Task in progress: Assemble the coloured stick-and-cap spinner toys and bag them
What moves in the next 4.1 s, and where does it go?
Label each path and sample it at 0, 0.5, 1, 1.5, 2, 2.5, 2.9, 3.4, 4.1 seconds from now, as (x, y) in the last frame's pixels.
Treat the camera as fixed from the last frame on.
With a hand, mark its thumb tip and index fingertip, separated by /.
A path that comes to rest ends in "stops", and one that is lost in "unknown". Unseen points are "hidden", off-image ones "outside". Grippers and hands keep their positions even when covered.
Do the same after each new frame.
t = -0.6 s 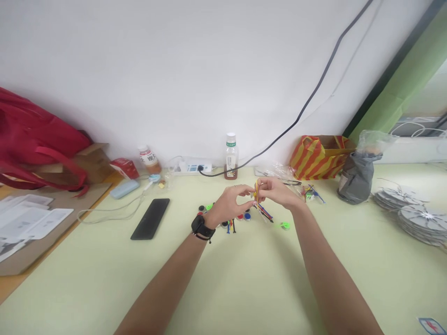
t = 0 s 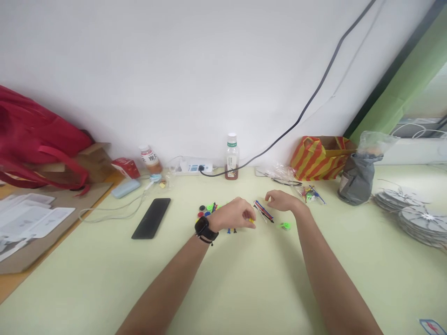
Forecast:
yellow round cap: (251, 221) (242, 229) hidden hidden hidden hidden hidden hidden (240, 223)
green round cap: (286, 225) (284, 224) (255, 231) (252, 229) (250, 227) stops
green plastic stick: (283, 224) (279, 225) (259, 232) (272, 210) (269, 208) (269, 208) hidden hidden hidden
bunch of coloured sticks: (264, 211) (264, 211) (264, 211) (264, 211) (264, 211) (264, 211) (264, 211) (260, 210) (250, 223)
left hand: (255, 226)/(254, 223) (245, 232)/(246, 234) (250, 238)/(254, 225) (253, 243)/(259, 241) (249, 237)/(255, 234) (244, 232)/(246, 232) (247, 235)/(251, 224) (250, 240)/(254, 228) (206, 199)/(209, 195)
right hand: (269, 205)/(265, 202) (289, 227)/(283, 226) (260, 233)/(261, 232) (276, 212)/(270, 208) (278, 212)/(272, 212) (281, 210)/(278, 212) (277, 212)/(272, 213) (261, 209)/(259, 207) (253, 217)/(250, 221)

